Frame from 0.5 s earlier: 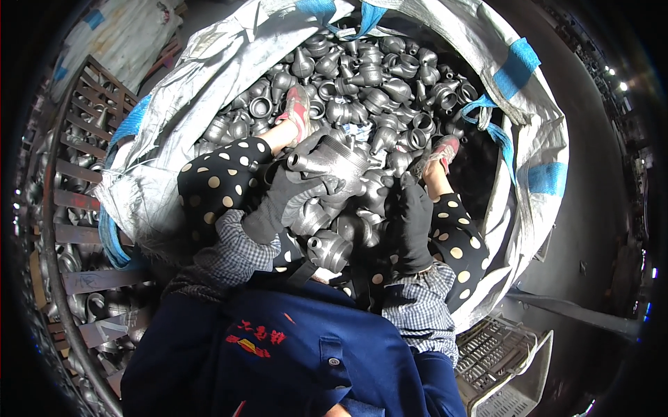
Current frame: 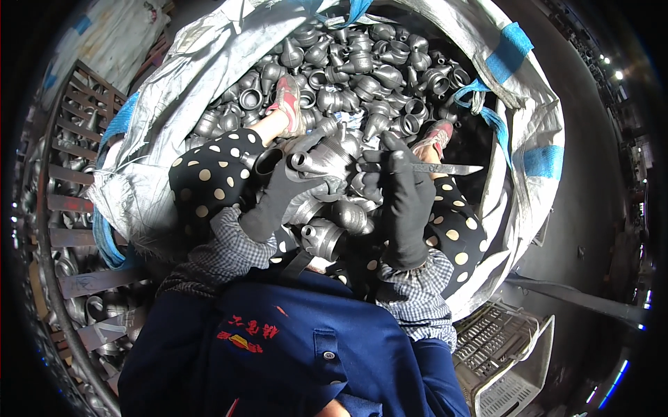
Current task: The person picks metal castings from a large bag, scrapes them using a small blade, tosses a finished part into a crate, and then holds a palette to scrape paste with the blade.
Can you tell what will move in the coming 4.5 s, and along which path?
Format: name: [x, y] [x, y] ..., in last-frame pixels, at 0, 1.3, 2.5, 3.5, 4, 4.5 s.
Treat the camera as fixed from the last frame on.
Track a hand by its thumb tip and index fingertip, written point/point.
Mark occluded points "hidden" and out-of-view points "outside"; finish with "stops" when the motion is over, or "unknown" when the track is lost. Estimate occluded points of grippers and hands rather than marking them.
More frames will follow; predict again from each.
teapot-shaped metal casting: [328, 162] [320, 159] [349, 192] hidden hidden hidden
small flat steel blade: [423, 168] [363, 170] hidden hidden hidden hidden
left hand: [323, 179]/[315, 137] [279, 135]/[303, 130] [331, 191]/[337, 177] [353, 199]/[362, 179] [398, 251]/[418, 220] unknown
right hand: [398, 156]/[380, 145] [363, 175]/[352, 189] [384, 195]/[384, 189] [391, 359]/[389, 359] [398, 376]/[395, 372] [403, 388]/[399, 387]

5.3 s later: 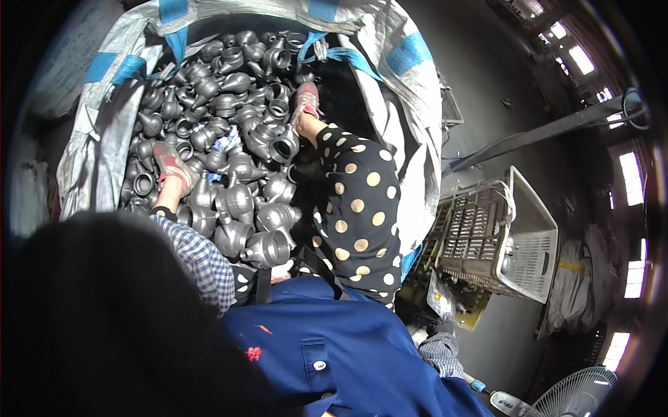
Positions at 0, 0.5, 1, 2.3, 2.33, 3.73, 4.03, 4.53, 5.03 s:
small flat steel blade: hidden [529, 321] [288, 104] [218, 185] [219, 185] [222, 193] [220, 198] [219, 160] [218, 152]
rectangular metal palette with yellow paste: [441, 297] [513, 305] [230, 164] [163, 174] [164, 173] [170, 171] [170, 169] [193, 170] [201, 173]
right hand: [449, 314]/[446, 317] [520, 320]/[514, 322] [275, 133]/[272, 136] [238, 178]/[235, 178] [242, 181]/[230, 177] [247, 193]/[223, 183] [248, 192]/[225, 186] [246, 165]/[226, 148] [250, 158]/[228, 143]

